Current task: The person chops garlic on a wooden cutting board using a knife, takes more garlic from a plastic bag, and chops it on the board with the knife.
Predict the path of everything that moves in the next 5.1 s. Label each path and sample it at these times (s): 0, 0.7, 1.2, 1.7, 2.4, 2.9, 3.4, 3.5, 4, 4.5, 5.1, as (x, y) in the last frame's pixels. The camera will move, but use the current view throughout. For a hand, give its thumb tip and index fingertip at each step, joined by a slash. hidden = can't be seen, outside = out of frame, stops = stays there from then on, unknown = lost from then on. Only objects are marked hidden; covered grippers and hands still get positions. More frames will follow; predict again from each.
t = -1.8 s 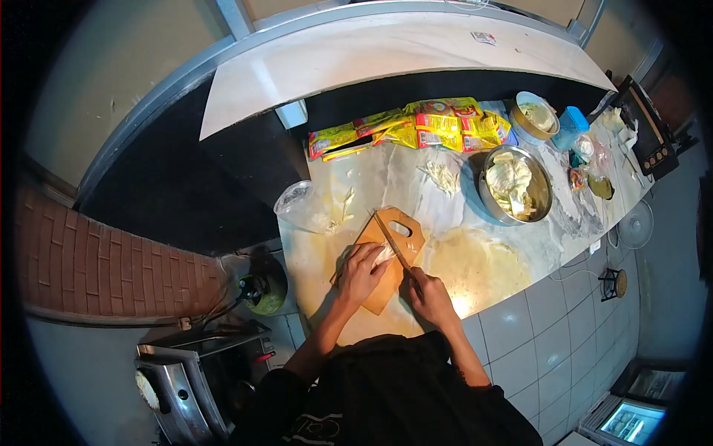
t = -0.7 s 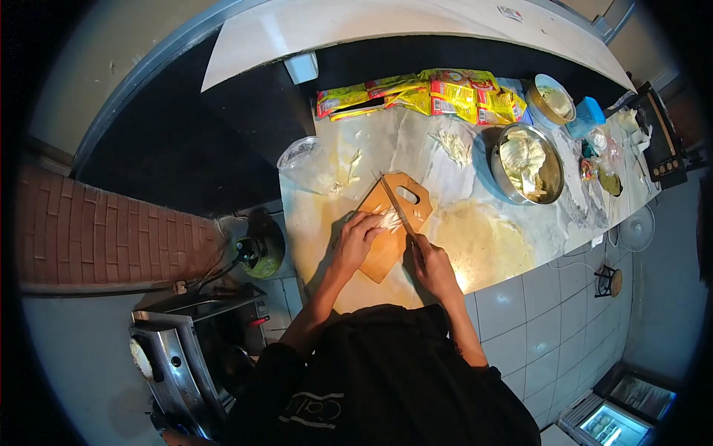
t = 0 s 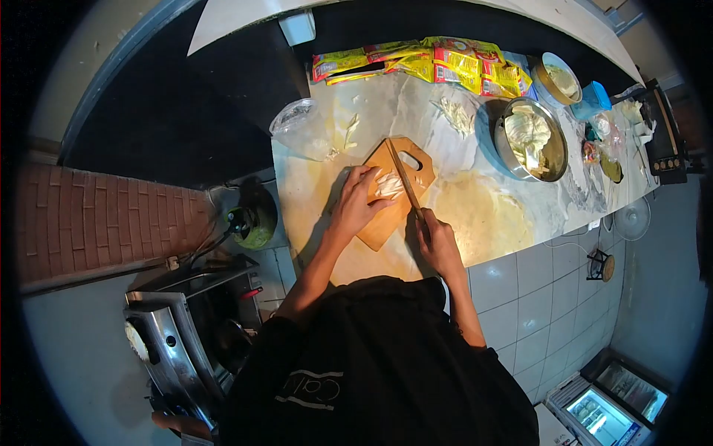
left hand: (391, 200)/(377, 169) (388, 194)/(387, 175) (381, 195)/(379, 176) (374, 202)/(368, 179) (366, 203)/(364, 196) (367, 198)/(366, 194) (370, 193)/(368, 178) (371, 193)/(369, 177) (385, 202)/(381, 173) (385, 198)/(383, 178) (388, 194)/(386, 179)
right hand: (420, 226)/(422, 215) (419, 224)/(419, 214) (421, 225)/(424, 213) (416, 233)/(422, 231) (418, 227)/(422, 225) (414, 229)/(418, 225) (417, 229)/(422, 223) (420, 229)/(425, 223) (417, 228)/(422, 224) stops

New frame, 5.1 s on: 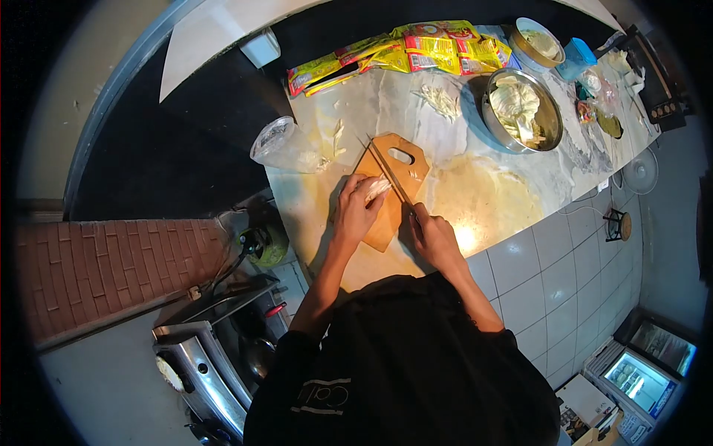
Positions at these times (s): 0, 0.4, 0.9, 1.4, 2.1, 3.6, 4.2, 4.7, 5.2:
kitchen knife: (396, 184) (387, 180) (380, 180) (378, 181) (389, 185) stops

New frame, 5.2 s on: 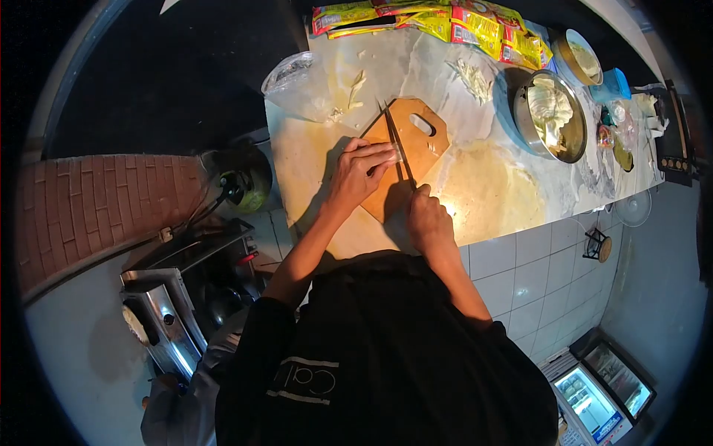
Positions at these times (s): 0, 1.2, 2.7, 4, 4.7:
kitchen knife: (403, 156) (402, 160) (399, 155) (397, 154) (401, 141)
right hand: (411, 197)/(423, 202) (416, 202)/(422, 203) (406, 196)/(415, 195) (409, 191)/(417, 195) (408, 180)/(416, 181)

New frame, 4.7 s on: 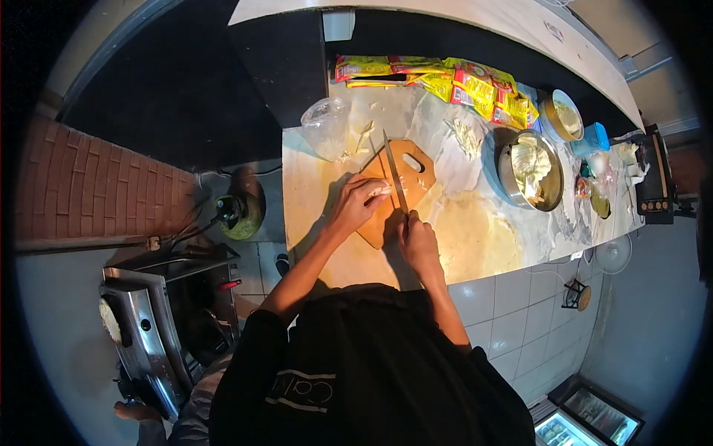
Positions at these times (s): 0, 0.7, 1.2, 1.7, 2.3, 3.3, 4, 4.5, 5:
kitchen knife: (399, 186) (395, 188) (391, 188) (387, 187) (387, 189) (392, 182) (391, 184) (386, 185) (384, 185)
right hand: (401, 221)/(408, 222) (397, 225)/(405, 225) (395, 221)/(402, 225) (389, 229)/(401, 227) (388, 226)/(399, 221) (398, 213)/(406, 215) (392, 220)/(402, 227) stops

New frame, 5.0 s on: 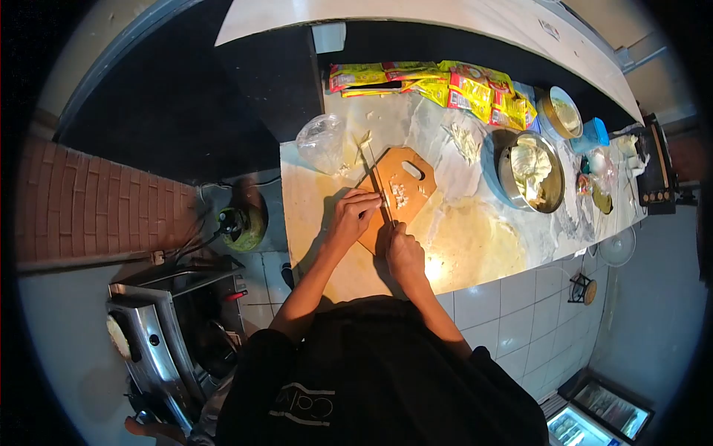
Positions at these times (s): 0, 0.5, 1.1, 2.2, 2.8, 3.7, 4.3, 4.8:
kitchen knife: (384, 196) (382, 197) (386, 202) (400, 206) (399, 205) (401, 206) (417, 203) (414, 205)
left hand: (375, 206)/(379, 198) (376, 204)/(381, 198) (380, 204)/(386, 197) (384, 205)/(387, 197) (383, 208)/(384, 197) (388, 213)/(390, 198) (390, 212)/(388, 206) (380, 206)/(377, 200)
right hand: (389, 233)/(399, 235) (389, 232)/(399, 236) (396, 241)/(403, 241) (404, 241)/(410, 242) (403, 240)/(410, 243) (407, 243)/(412, 249) (417, 239)/(420, 247) (415, 239)/(419, 248)

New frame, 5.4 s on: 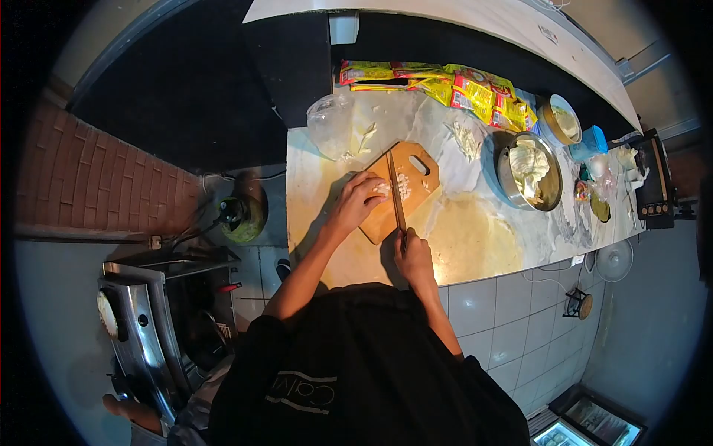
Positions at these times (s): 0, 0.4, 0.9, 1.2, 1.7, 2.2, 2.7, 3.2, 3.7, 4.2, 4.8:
kitchen knife: (398, 198) (399, 197) (395, 197) (398, 193) (399, 192) (393, 196) (392, 195) (395, 197) (394, 198) (397, 191) (386, 189)
right hand: (400, 235)/(405, 241) (403, 235)/(408, 239) (397, 235)/(403, 233) (403, 232)/(409, 230) (406, 228)/(412, 230) (397, 236)/(404, 230) (397, 233)/(402, 234) (396, 234)/(402, 232) (396, 236)/(402, 231) (397, 230)/(402, 232) (388, 227)/(397, 227)

